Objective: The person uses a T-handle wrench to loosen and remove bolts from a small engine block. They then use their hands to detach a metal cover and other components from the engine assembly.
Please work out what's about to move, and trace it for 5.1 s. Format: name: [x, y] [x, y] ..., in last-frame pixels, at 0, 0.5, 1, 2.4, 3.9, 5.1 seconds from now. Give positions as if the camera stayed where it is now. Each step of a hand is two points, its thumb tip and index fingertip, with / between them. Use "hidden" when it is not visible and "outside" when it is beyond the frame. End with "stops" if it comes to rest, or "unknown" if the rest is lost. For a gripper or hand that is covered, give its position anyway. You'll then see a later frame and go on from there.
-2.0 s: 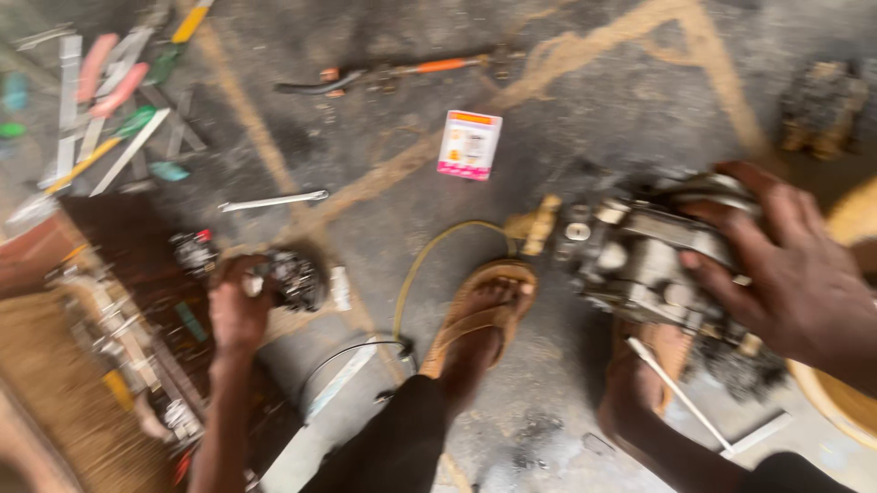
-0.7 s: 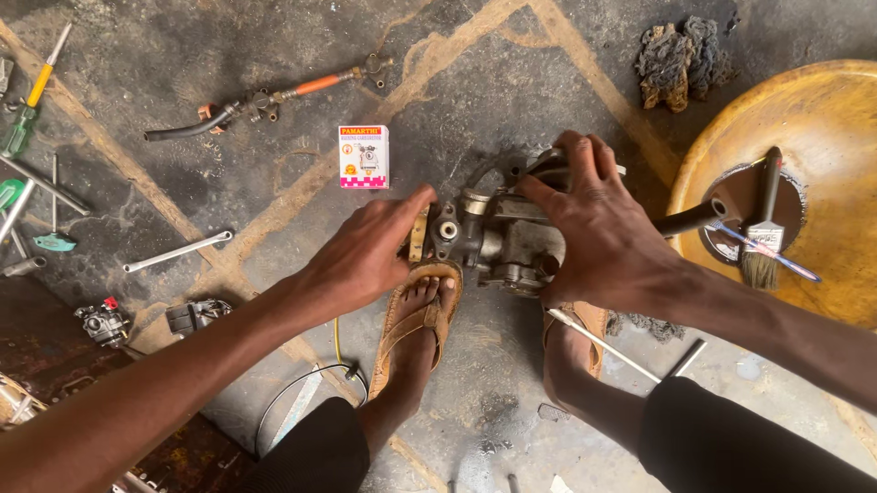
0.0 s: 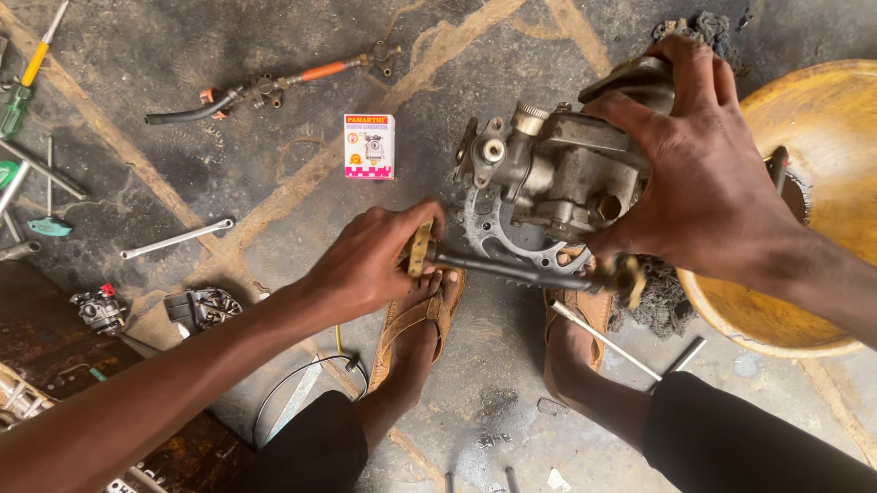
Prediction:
grey metal engine block: [589, 167] [583, 187] [582, 201] [559, 218] [544, 235] [542, 238]
black pipe with brass end fittings: [514, 271] [402, 283] [245, 215] [300, 121] stops
small dark metal cylinder head: [496, 151] [504, 158] [508, 166] [474, 208] [520, 151] [553, 135]
small dark metal cylinder head: hidden hidden hidden [632, 252] [561, 311] [523, 330]
left hand: [430, 272]/[432, 245] [325, 255]/[331, 230] [166, 205]/[166, 177] [506, 257]/[505, 203] [539, 182]/[500, 112] [507, 303]/[510, 192]
right hand: [601, 249]/[600, 105] [587, 271]/[594, 124] [581, 275]/[595, 139] [582, 245]/[587, 131] [613, 220]/[597, 195] [626, 269]/[604, 237]

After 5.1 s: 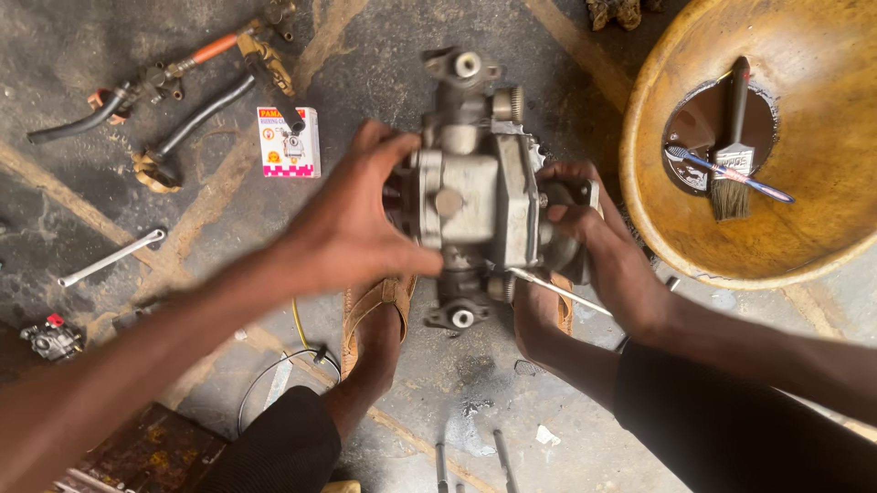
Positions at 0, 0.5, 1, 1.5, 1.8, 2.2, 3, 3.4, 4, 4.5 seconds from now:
grey metal engine block: [473, 199] [488, 224] [511, 212] [500, 214] [507, 219] [510, 214] [510, 219] [510, 216] [498, 200] [479, 197]
small dark metal cylinder head: [466, 79] [596, 218] [588, 234] [565, 227] [563, 230] [575, 229] [575, 237] [586, 239] [676, 315] [658, 253]
small dark metal cylinder head: [463, 301] [417, 217] [407, 153] [411, 155] [407, 163] [415, 152] [415, 163] [428, 153] [406, 145] [385, 146]
left hand: [440, 275]/[430, 152] [474, 187]/[550, 146] [470, 317]/[553, 171] [457, 297]/[555, 170] [461, 312]/[559, 165] [454, 308]/[558, 168] [460, 309]/[560, 168] [459, 299]/[568, 177] [466, 302]/[556, 153] [449, 306]/[516, 156]
right hand: [567, 222]/[546, 188] [492, 292]/[482, 259] [541, 303]/[543, 244] [531, 273]/[554, 205] [529, 278]/[560, 199] [542, 275]/[557, 206] [540, 273]/[573, 218] [555, 277]/[565, 216] [635, 331]/[659, 298] [627, 296]/[645, 226]

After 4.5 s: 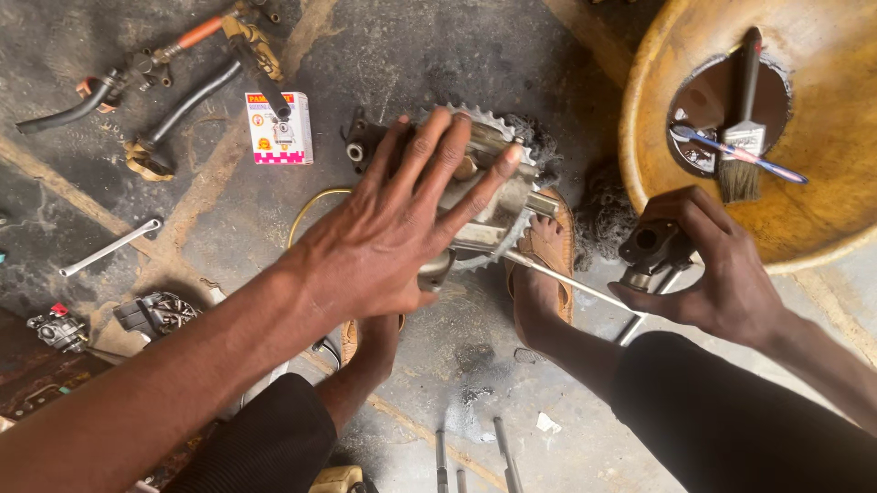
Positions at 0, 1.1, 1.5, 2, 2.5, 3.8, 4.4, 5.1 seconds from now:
grey metal engine block: [466, 199] [484, 205] [477, 217] [475, 218] [468, 213] [462, 196] [460, 188] [471, 212]
small dark metal cylinder head: [658, 249] [532, 94] [516, 81] [521, 65] stops
small dark metal cylinder head: [364, 148] [412, 176] [393, 200] [386, 213] [379, 206] [374, 203] [383, 197] [404, 216]
left hand: [440, 309]/[501, 156] [415, 212]/[430, 147] [413, 234]/[411, 180] [412, 246]/[411, 206] [403, 224]/[405, 184] [394, 194]/[387, 183] [400, 192]/[398, 175] [423, 234]/[418, 202]
right hand: [625, 293]/[644, 220] [536, 122]/[519, 68] [515, 118]/[493, 55] [481, 350]/[429, 253] [502, 313]/[410, 203] [501, 312]/[414, 227] [496, 287]/[413, 218] [506, 316]/[405, 217]

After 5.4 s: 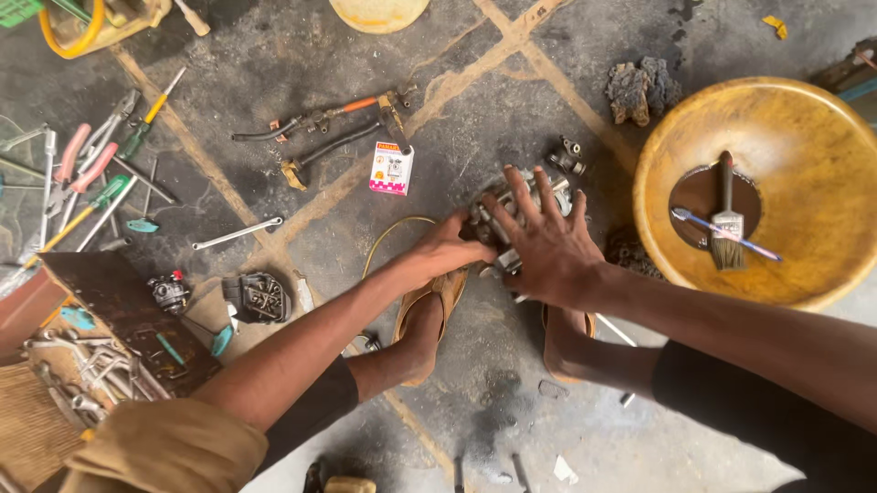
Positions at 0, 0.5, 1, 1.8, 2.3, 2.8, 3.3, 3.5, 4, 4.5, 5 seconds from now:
grey metal engine block: [518, 219] [517, 210] [511, 176] [505, 187] stops
small dark metal cylinder head: [473, 240] [470, 238] [478, 210] [474, 227] [479, 232] stops
left hand: [493, 248]/[483, 217] [488, 235]/[487, 224] [492, 203]/[482, 196] [488, 211]/[486, 217] [492, 210]/[486, 201] [500, 220]/[472, 209] [505, 222]/[479, 215] [506, 224]/[475, 216] [504, 229]/[475, 215] [504, 232]/[481, 209] [501, 231]/[474, 212]
right hand: [507, 286]/[485, 190] [516, 277]/[506, 181] [520, 234]/[494, 149] [519, 248]/[485, 155] [517, 250]/[499, 146] [518, 245]/[504, 140] [527, 243]/[509, 142] [526, 244]/[508, 145] [525, 243]/[506, 146] [510, 237]/[507, 143] [511, 247]/[501, 148]

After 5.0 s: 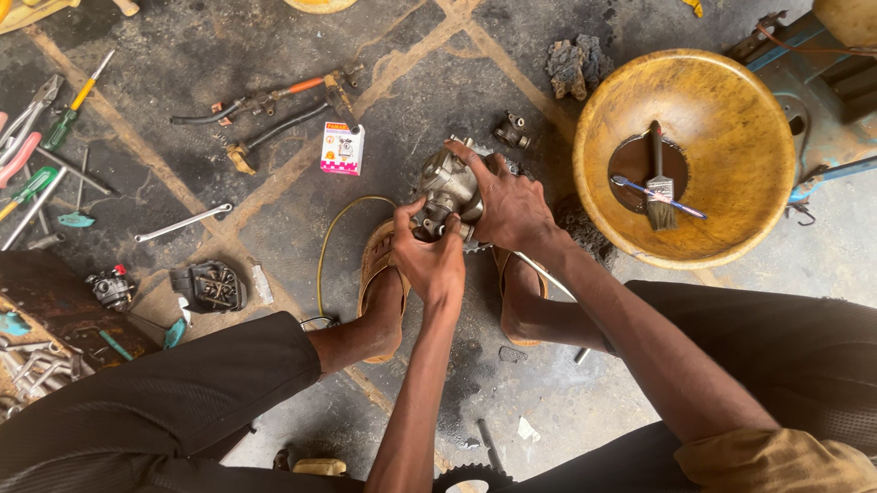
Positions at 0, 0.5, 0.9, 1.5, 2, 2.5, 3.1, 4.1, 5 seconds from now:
grey metal engine block: [451, 179] [448, 180] [449, 179] [446, 179] [445, 177] [449, 176] [460, 181] [497, 174] [493, 187]
small dark metal cylinder head: [433, 222] [429, 224] [433, 225] [431, 226] [430, 226] [437, 225] [461, 228] stops
left hand: [456, 219]/[429, 202] [454, 218]/[424, 202] [454, 220]/[433, 202] [452, 224]/[429, 205] [452, 224]/[427, 205] [453, 217]/[437, 197] [466, 117]/[452, 121] [525, 192]/[496, 138] [528, 206]/[502, 167]
right hand: [465, 236]/[450, 143] [463, 231]/[450, 141] [466, 231]/[448, 139] [462, 231]/[446, 140] [466, 233]/[444, 140] [474, 222]/[445, 132] [485, 209]/[454, 139] [480, 198]/[465, 197] [468, 206]/[465, 211]

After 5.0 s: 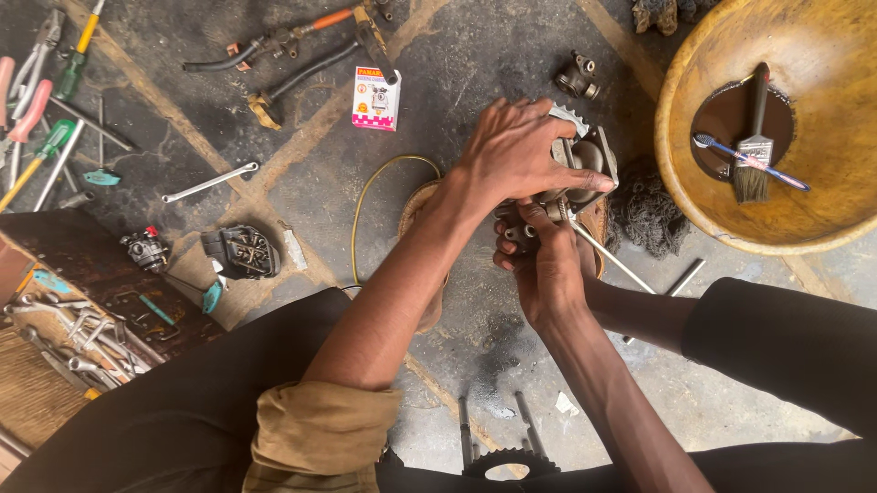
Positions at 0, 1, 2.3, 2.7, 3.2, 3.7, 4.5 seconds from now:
grey metal engine block: [555, 164] [553, 158] [526, 163] [522, 162] [522, 157] [549, 167] [538, 168]
small dark metal cylinder head: [519, 230] [536, 278] [522, 275] [527, 270] [500, 261] [498, 261] [534, 262]
left hand: [600, 198]/[568, 134] [601, 195]/[565, 134] [486, 215]/[520, 196] [484, 215]/[517, 204] [482, 209]/[511, 204] [554, 198]/[553, 130] [585, 182]/[550, 142]
right hand: [525, 203]/[521, 206] [546, 253]/[535, 258] [538, 257]/[523, 253] [544, 250]/[543, 245] [487, 256]/[498, 248] [481, 267]/[501, 258] [506, 235]/[544, 225]

